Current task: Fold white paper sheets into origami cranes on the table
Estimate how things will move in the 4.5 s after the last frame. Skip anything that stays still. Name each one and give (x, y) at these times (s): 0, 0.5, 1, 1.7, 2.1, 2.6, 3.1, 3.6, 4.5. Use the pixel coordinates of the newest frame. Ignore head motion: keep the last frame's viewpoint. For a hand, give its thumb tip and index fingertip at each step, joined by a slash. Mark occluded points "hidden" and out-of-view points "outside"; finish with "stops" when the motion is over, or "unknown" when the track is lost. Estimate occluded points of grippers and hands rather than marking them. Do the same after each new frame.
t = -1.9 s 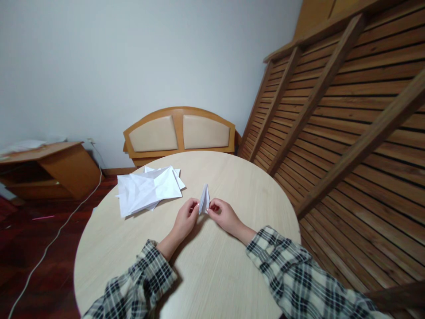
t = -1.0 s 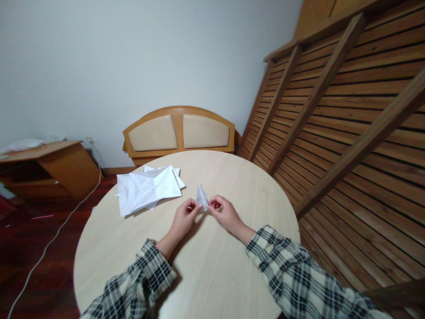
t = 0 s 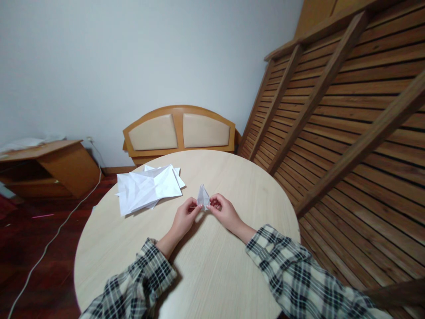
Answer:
white folded paper crane: (204, 198) (204, 198) (204, 198) (204, 200) (203, 201) (205, 204) (208, 208) (206, 213) (209, 223)
left hand: (202, 206)/(199, 209) (203, 206)/(201, 208) (202, 206)/(199, 207) (203, 206)/(202, 210) (201, 204)/(198, 212) (202, 206)/(200, 213) (206, 209)/(202, 217) (203, 207)/(203, 213) (207, 211)/(205, 218)
right hand: (207, 207)/(209, 203) (204, 207)/(203, 205) (205, 207)/(209, 207) (206, 207)/(211, 209) (203, 208)/(209, 209) (204, 208)/(207, 207) (205, 206)/(210, 208) (204, 206)/(211, 211) (205, 207)/(210, 212)

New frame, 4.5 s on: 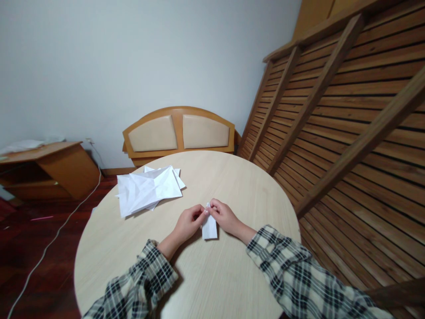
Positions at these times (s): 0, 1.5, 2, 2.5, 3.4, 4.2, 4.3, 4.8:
white folded paper crane: (210, 224) (213, 211) (208, 204) (204, 200) (205, 200) (203, 204) stops
left hand: (207, 211)/(206, 219) (210, 216)/(209, 218) (205, 209)/(206, 211) (203, 206)/(203, 208) (206, 209)/(206, 209) (202, 206)/(202, 203) stops
right hand: (205, 208)/(211, 213) (217, 194)/(216, 199) (208, 202)/(209, 204) (208, 207)/(211, 191) (210, 205)/(208, 196) (210, 210)/(199, 207) stops

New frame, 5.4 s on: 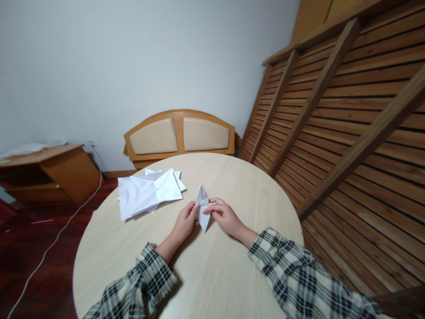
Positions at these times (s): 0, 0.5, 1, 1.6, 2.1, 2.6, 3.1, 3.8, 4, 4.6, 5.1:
left hand: (200, 205)/(200, 213) (200, 206)/(198, 214) (202, 208)/(203, 216) (206, 211)/(203, 218) (206, 212)/(204, 218) (201, 207)/(204, 210) (201, 209)/(200, 209) (206, 212)/(203, 208) (202, 210)/(202, 207) (201, 207)/(200, 206) (205, 212)/(203, 214)
right hand: (212, 213)/(202, 214) (209, 205)/(211, 204) (205, 208)/(208, 215) (208, 205)/(215, 214) (209, 208)/(212, 191) (207, 210)/(207, 195) (205, 213)/(208, 210) (206, 210)/(204, 207) (207, 210)/(204, 206) (210, 208)/(208, 201) (208, 209)/(207, 202)

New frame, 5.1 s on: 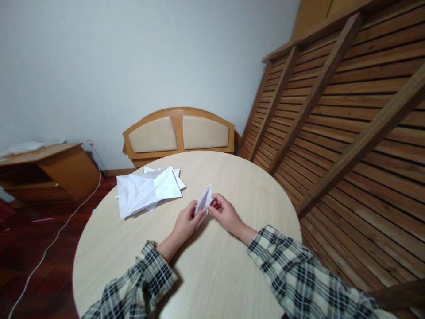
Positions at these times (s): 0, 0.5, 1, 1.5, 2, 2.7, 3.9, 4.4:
right hand: (207, 207)/(207, 200) (209, 206)/(208, 205) (207, 208)/(202, 205) (209, 208)/(199, 205) (210, 209)/(199, 209) (212, 210)/(209, 213) (206, 208)/(210, 215) (207, 206)/(212, 212)

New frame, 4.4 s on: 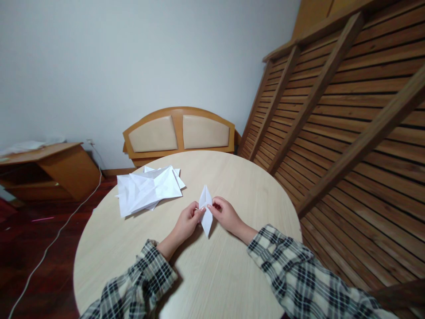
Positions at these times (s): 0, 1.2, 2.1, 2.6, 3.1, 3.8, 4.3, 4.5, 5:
white folded paper crane: (206, 210) (216, 232) (216, 233) (217, 233) (217, 232) (217, 233) (204, 218) (207, 211) (204, 206)
left hand: (205, 209)/(202, 215) (204, 209)/(206, 206) (205, 211)/(203, 211) (205, 210)/(206, 211) (204, 209)/(204, 211) (206, 210)/(204, 220) (194, 200)/(193, 209) (193, 200)/(191, 213) (201, 205)/(202, 211)
right hand: (207, 205)/(212, 212) (203, 212)/(202, 220) (202, 210)/(209, 219) (204, 207)/(211, 216) (205, 205)/(213, 215) (204, 207)/(211, 217) (204, 208)/(211, 218) (208, 202)/(213, 210) (209, 202)/(211, 203)

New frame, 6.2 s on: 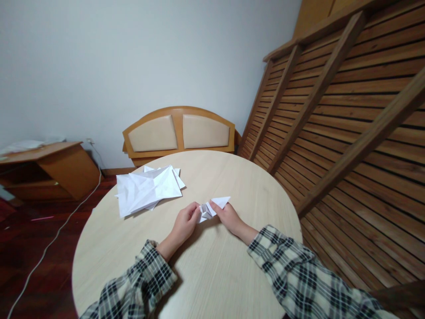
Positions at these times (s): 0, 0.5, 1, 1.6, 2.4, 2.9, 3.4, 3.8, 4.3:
right hand: (208, 201)/(208, 208) (212, 198)/(211, 209) (212, 198)/(210, 208) (214, 197)/(210, 206) (215, 195)/(212, 205) (213, 198)/(210, 207) (215, 195)/(212, 205) stops

